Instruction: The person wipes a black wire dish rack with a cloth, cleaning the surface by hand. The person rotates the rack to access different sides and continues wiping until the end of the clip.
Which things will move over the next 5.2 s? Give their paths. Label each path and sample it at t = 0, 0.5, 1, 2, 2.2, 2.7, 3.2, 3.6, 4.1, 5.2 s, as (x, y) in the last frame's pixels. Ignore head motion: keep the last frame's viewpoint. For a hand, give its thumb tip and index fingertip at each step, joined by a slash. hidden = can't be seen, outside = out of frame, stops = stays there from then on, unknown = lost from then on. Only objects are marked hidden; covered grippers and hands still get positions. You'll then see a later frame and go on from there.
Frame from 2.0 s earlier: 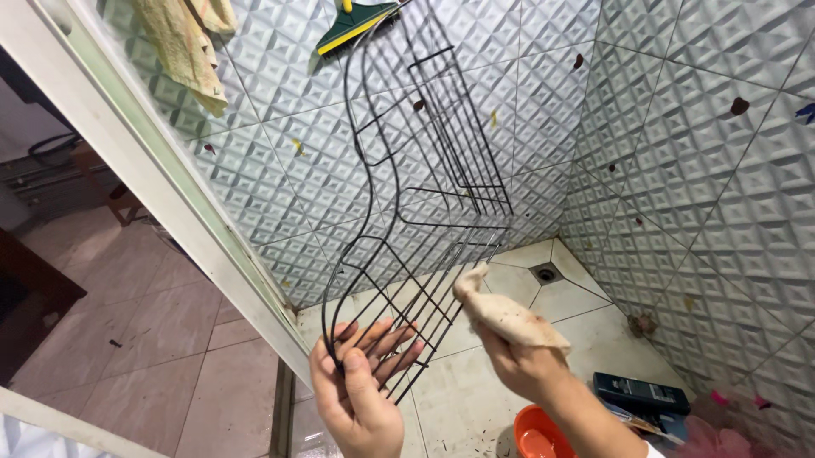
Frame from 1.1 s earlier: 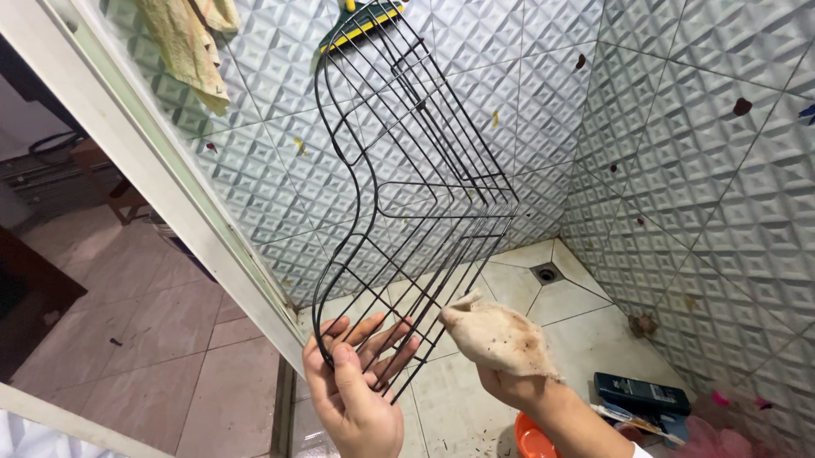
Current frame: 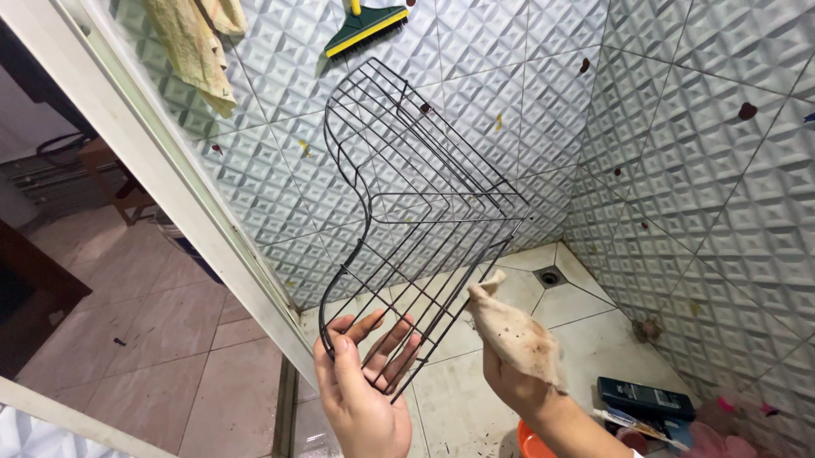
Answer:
black wire corner rack: (433, 209) (446, 207) (428, 206) (415, 197) (412, 197) (454, 204) (470, 208) (470, 208) (470, 213) (447, 213)
beige cloth with dark stripe: (514, 332) (518, 346) (476, 356) (454, 374) (457, 374) (472, 353) (474, 360) (475, 358) (473, 359) (469, 335)
left hand: (336, 339)/(349, 321) (356, 347)/(359, 320) (362, 351)/(355, 324) (369, 353)/(356, 331) (362, 353)/(349, 330) (362, 338)/(367, 318) (365, 337)/(376, 317) (366, 335)/(377, 316) (366, 337)/(377, 318) (364, 340)/(364, 318)
right hand: (489, 321)/(475, 301) (494, 353)/(466, 324) (466, 377)/(455, 333) (465, 369)/(447, 351) (470, 375)/(451, 335) (483, 324)/(463, 298) (479, 335)/(461, 317) (480, 335)/(468, 319) (472, 332)/(464, 324) (454, 350)/(434, 327)

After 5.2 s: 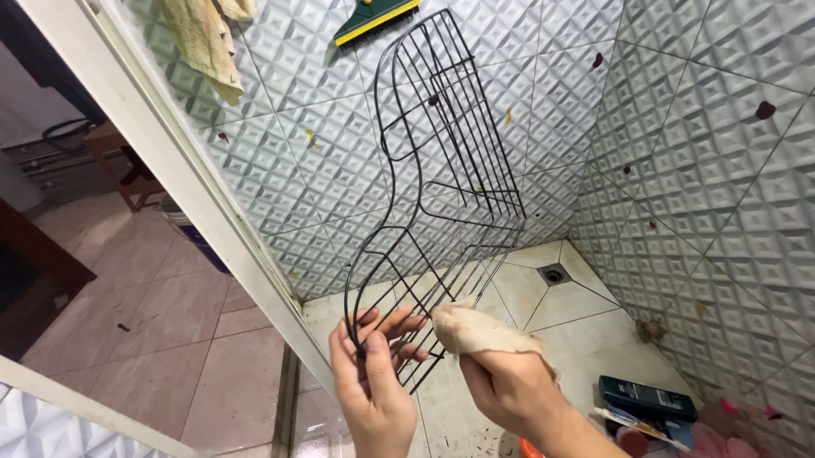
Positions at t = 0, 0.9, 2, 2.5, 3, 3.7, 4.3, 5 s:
black wire corner rack: (458, 207) (497, 217) (503, 219) (484, 213) (500, 218) (512, 226) (479, 215) (455, 209)
beige cloth with dark stripe: (479, 332) (488, 332) (485, 343) (498, 338) (494, 321) (494, 331) (510, 312) (524, 305)
left hand: (372, 334)/(372, 312) (394, 337)/(396, 316) (430, 354)/(419, 327) (428, 356)/(412, 332) (433, 354)/(420, 328) (444, 350)/(432, 327) (407, 344)/(399, 321) (381, 334)/(382, 317)
right hand: (464, 347)/(444, 323) (478, 347)/(465, 329) (478, 341)/(473, 341) (490, 337)/(487, 318) (489, 332)/(479, 327) (490, 319)/(481, 321) (568, 283)/(513, 279) (529, 314)/(532, 261)

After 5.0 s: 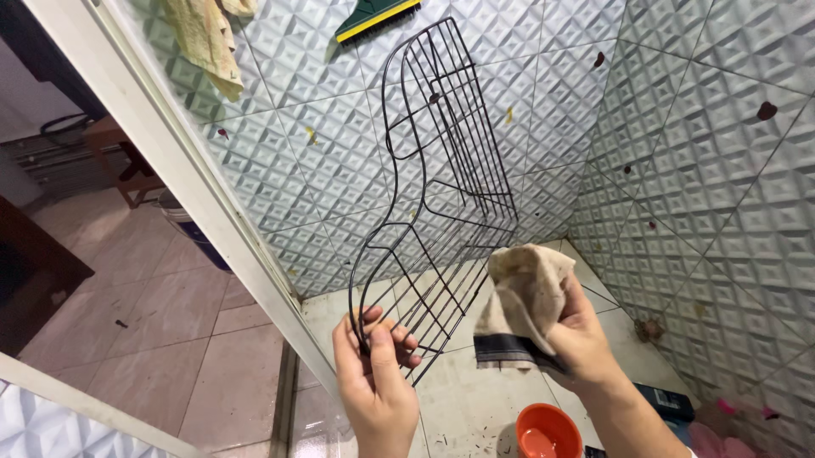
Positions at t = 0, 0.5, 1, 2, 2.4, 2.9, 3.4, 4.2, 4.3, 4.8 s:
black wire corner rack: (453, 206) (475, 210) (481, 205) (495, 204) (494, 209) (511, 212) (504, 213) (534, 197) (535, 198) (523, 210)
beige cloth with dark stripe: (522, 303) (488, 318) (494, 312) (514, 313) (519, 323) (531, 327) (530, 325) (548, 305) (547, 306) (542, 315)
left hand: (379, 331)/(380, 315) (410, 343)/(403, 321) (426, 352)/(414, 325) (344, 342)/(377, 315) (457, 310)/(466, 298) (475, 317)/(470, 309) (481, 318)/(475, 307) (426, 289)/(413, 270) (425, 280)/(416, 275) (410, 265)/(421, 265)
right hand: (527, 312)/(531, 258) (479, 314)/(482, 288) (487, 312)/(484, 292) (502, 306)/(503, 290) (510, 316)/(507, 295) (517, 312)/(516, 292) (515, 331)/(508, 301) (541, 307)/(542, 286) (540, 303)/(540, 285) (549, 292)/(543, 291)

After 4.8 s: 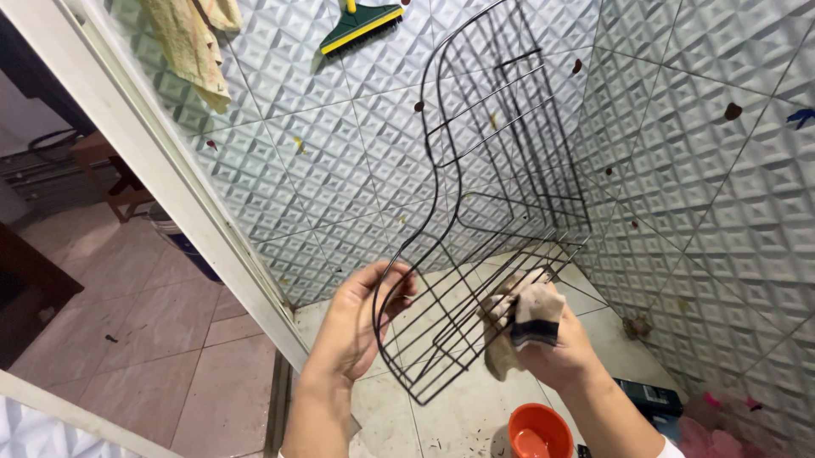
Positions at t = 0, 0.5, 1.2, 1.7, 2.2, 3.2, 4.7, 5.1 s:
black wire corner rack: (504, 216) (483, 228) (488, 211) (469, 193) (482, 206) (450, 191) (478, 194) (489, 209)
beige cloth with dark stripe: (526, 318) (515, 328) (517, 312) (586, 262) (496, 259) (429, 337) (480, 271) (578, 212)
left hand: (396, 271)/(407, 271) (432, 300)/(444, 283) (396, 279)/(403, 254) (383, 267)/(390, 243) (399, 273)/(402, 245) (383, 267)/(386, 243) (404, 274)/(404, 243) (402, 277)/(407, 249)
right hand: (532, 296)/(526, 294) (517, 302)/(501, 295) (512, 298)/(512, 285) (536, 274)/(553, 241) (466, 306)/(476, 250) (411, 401)/(395, 344) (447, 313)/(454, 274) (546, 244)/(562, 199)

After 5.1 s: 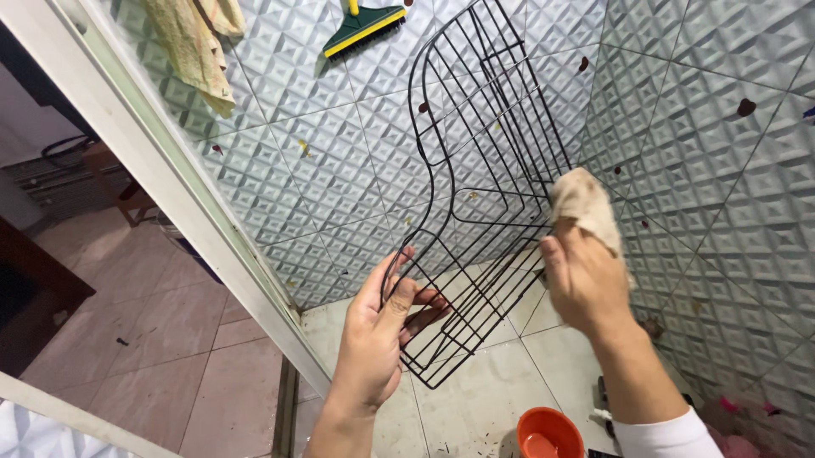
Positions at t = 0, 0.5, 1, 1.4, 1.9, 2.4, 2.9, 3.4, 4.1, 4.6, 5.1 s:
black wire corner rack: (494, 209) (486, 196) (468, 188) (467, 183) (463, 184) (469, 185) (479, 195) (474, 192) (475, 186) (467, 180) (471, 188)
beige cloth with dark stripe: (586, 211) (571, 237) (508, 279) (488, 320) (468, 331) (509, 286) (585, 220) (631, 255) (513, 278) (529, 299) (546, 276)
left hand: (406, 279)/(412, 251) (389, 277)/(398, 247) (376, 270)/(385, 245) (375, 270)/(385, 243) (373, 270)/(382, 246) (376, 270)/(385, 246) (380, 272)/(393, 249) (370, 269)/(384, 249) (366, 268)/(388, 248) (355, 265)/(380, 246) (371, 264)/(382, 243)
right hand: (552, 245)/(569, 198) (540, 276)/(542, 238) (485, 330)/(475, 290) (467, 374)/(455, 343) (443, 390)/(431, 347) (482, 329)/(490, 321) (548, 248)/(561, 215) (647, 239)/(641, 217) (506, 287)/(507, 257) (536, 277)/(531, 265) (524, 308)/(552, 278)

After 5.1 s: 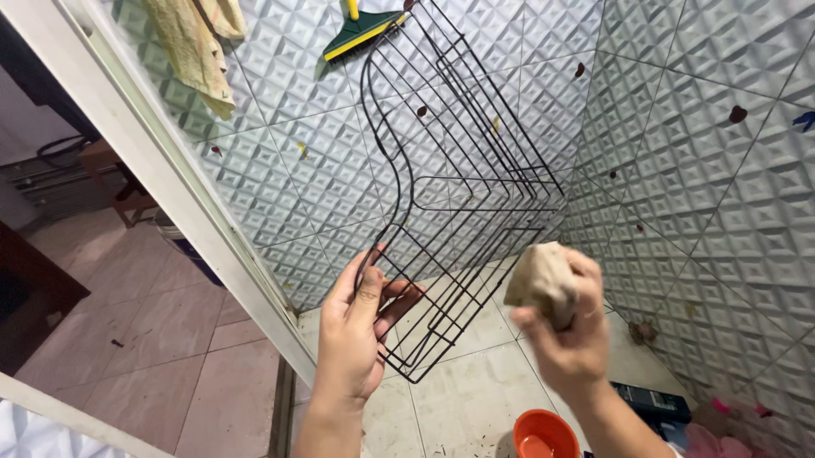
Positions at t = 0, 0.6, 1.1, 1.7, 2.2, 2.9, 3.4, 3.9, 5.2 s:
black wire corner rack: (470, 193) (495, 208) (507, 215) (510, 216) (514, 219) (509, 218) (512, 217) (508, 216) (499, 212)
beige cloth with dark stripe: (542, 280) (474, 282) (487, 274) (480, 290) (481, 287) (473, 301) (478, 298) (478, 297) (464, 288)
left hand: (371, 267)/(382, 247) (397, 281)/(408, 258) (408, 285)/(415, 260) (412, 285)/(419, 260) (427, 291)/(424, 259) (419, 288)/(419, 262) (421, 289)/(423, 260) (417, 288)/(420, 260) (415, 289)/(417, 261)
right hand: (521, 312)/(548, 282) (480, 321)/(459, 296) (494, 310)/(476, 295) (477, 329)/(458, 315) (479, 326)/(463, 299) (486, 342)/(458, 323) (481, 337)/(464, 319) (488, 335)/(465, 315) (480, 335)/(457, 301)

